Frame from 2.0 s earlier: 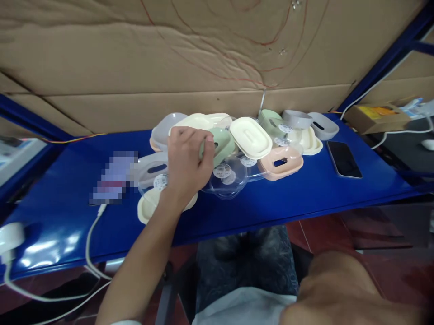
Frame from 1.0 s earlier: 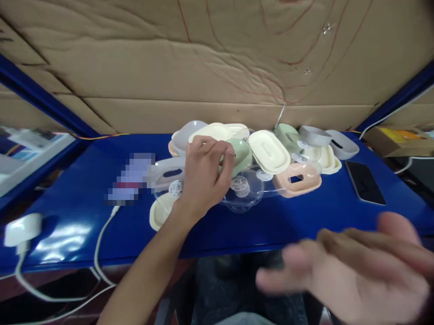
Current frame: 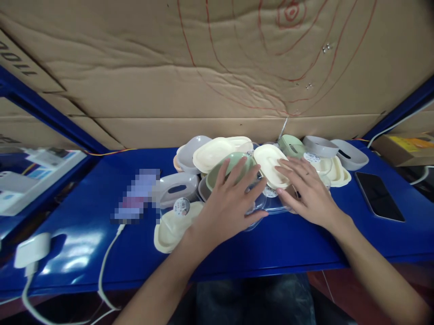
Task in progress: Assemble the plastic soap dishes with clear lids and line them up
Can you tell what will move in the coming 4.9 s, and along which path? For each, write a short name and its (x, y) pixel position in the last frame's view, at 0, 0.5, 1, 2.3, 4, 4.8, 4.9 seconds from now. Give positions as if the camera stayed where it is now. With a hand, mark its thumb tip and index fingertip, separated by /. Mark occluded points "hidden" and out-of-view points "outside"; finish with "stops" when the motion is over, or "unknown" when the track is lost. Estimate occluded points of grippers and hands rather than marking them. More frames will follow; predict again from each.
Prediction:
green soap dish: (231, 170) (231, 170) (231, 170) (231, 170) (298, 138) (263, 164) (259, 167)
cream soap dish insert: (213, 153) (213, 153) (213, 153) (213, 153) (246, 168) (248, 179) (238, 182)
left hand: (266, 212)/(267, 181) (263, 192)/(256, 170) (186, 221)/(178, 198) (212, 206)/(192, 179) (246, 192)/(234, 143) (229, 182)/(236, 151) (223, 182)/(234, 148)
right hand: (277, 189)/(274, 169) (280, 188)/(278, 168) (291, 185)/(290, 165) (283, 189)/(278, 168) (324, 132)/(294, 133) unknown

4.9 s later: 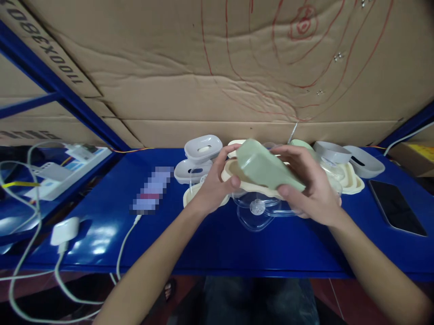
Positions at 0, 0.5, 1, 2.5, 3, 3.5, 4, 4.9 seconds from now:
green soap dish: (269, 167) (258, 174) (258, 175) (262, 177) (298, 153) (296, 156) (300, 154) (303, 152)
cream soap dish insert: (248, 179) (259, 173) (258, 174) (259, 178) (292, 152) (289, 154) (293, 153) (296, 152)
left hand: (235, 178)/(245, 149) (245, 163)/(253, 157) (247, 161)/(246, 158) (252, 182)/(248, 166) (198, 145)/(204, 135) (213, 190)/(202, 165) (218, 199)/(213, 167) (266, 208)/(273, 175)
right hand: (272, 188)/(275, 154) (249, 198)/(264, 152) (247, 198)/(268, 149) (267, 185)/(270, 172) (297, 155)/(310, 148) (297, 156)/(310, 149) (301, 153)/(312, 147) (306, 151)/(314, 146)

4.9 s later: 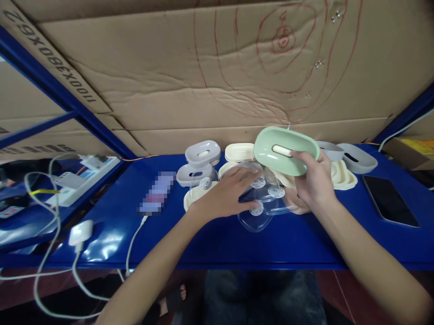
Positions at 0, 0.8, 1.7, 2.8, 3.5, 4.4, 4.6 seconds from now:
green soap dish: (285, 151) (284, 152) (285, 151) (261, 152) (258, 166) (254, 169) (255, 175)
gray soap dish: (250, 173) (246, 176) (219, 130) (262, 174) (260, 183) (253, 182) (253, 187)
clear lid with sticker: (256, 182) (251, 182) (245, 180) hidden hidden hidden hidden
left hand: (260, 205)/(266, 174) (237, 198)/(244, 176) (223, 156)/(222, 123) (245, 190)/(238, 141) (246, 197)/(245, 160) (248, 194)/(239, 159) (251, 198)/(238, 172)
right hand: (290, 150)/(299, 145) (290, 150)/(299, 145) (292, 147)/(300, 146) (270, 180)/(273, 154) (266, 194)/(269, 155) (261, 189)/(266, 158) (264, 190)/(269, 168)

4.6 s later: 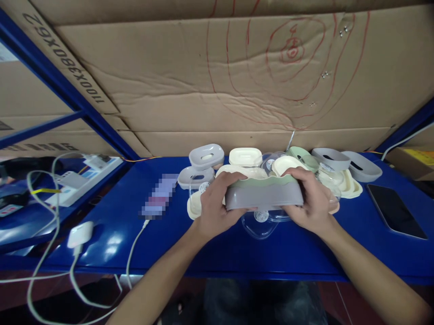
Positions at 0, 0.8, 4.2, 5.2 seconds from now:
green soap dish: (264, 181) (238, 169) (218, 160) (245, 170)
cream soap dish insert: hidden (267, 181) (218, 160) (246, 170)
gray soap dish: (264, 194) (270, 182) (279, 151) (279, 151)
clear lid with sticker: hidden hidden (247, 184) (265, 164)
left hand: (260, 205)/(248, 179) (228, 181)/(255, 170) (188, 155)/(209, 141) (220, 154)/(247, 150)
right hand: (272, 197)/(279, 175) (283, 165)/(273, 164) (243, 195)/(241, 177) (259, 174)/(258, 145)

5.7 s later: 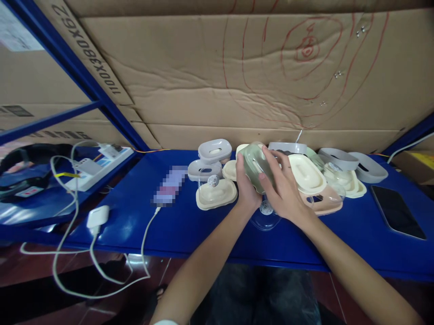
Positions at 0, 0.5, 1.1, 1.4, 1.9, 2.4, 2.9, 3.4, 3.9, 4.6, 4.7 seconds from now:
green soap dish: (258, 167) (265, 166) (267, 166) (269, 169) (267, 170) (255, 176) (266, 188) (273, 193) (267, 194) stops
cream soap dish insert: (256, 166) (263, 165) (265, 166) (266, 169) (264, 170) (254, 175) (264, 188) (271, 193) (266, 194) stops
clear lid with sticker: (266, 166) (269, 166) (269, 164) (271, 169) (267, 169) (260, 174) (267, 186) (276, 189) (269, 189) stops
clear lid with sticker: (266, 211) (266, 211) (266, 211) (266, 211) (266, 211) (266, 211) (280, 226) (288, 233) stops
left hand: (240, 150)/(261, 147) (244, 147)/(262, 149) (251, 164)/(252, 158) (254, 169)/(253, 157) (255, 167)/(254, 163) (250, 170)/(246, 160) (256, 184)/(256, 172) (269, 212)/(265, 178) (257, 207)/(262, 178) (313, 285)/(317, 239) (306, 265)/(315, 235)
right hand: (260, 175)/(262, 146) (260, 179)/(270, 145) (276, 170)/(287, 141) (272, 172)/(277, 159) (270, 168)/(275, 162) (288, 168)/(287, 156) (287, 236)/(284, 201) (296, 237)/(295, 205) (294, 228)/(292, 200) (311, 206)/(310, 182) (311, 185)/(319, 168)

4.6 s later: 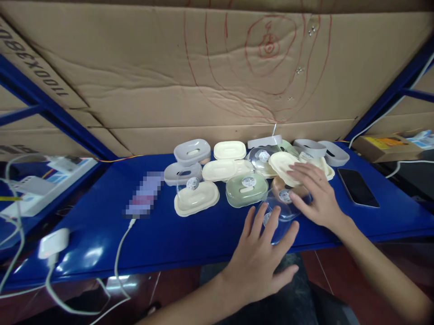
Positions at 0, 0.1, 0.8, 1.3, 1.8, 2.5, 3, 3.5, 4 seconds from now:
cream soap dish insert: (287, 168) (287, 168) (287, 165) (295, 161) (251, 167) (255, 166) (285, 142) (291, 138) (293, 143)
clear lid with sticker: (286, 199) (286, 199) (286, 199) (286, 199) (286, 199) (286, 199) (286, 199) (305, 196) (228, 169)
clear lid with sticker: (270, 219) (270, 219) (276, 213) stops
left hand: (296, 266)/(295, 224) (289, 250)/(294, 221) (272, 228)/(294, 216) (278, 236)/(287, 217) (219, 180)/(222, 162) (219, 177)/(224, 159) (274, 197)/(274, 181) (304, 214)/(304, 190) (229, 171)/(231, 161)
right hand: (288, 194)/(285, 172) (287, 175)/(293, 159) (279, 173)/(284, 161) (289, 169)/(292, 155) (250, 182)/(248, 154) (252, 182)/(251, 155) (282, 152)/(287, 137) (291, 148)/(293, 138) (288, 149)/(293, 141)

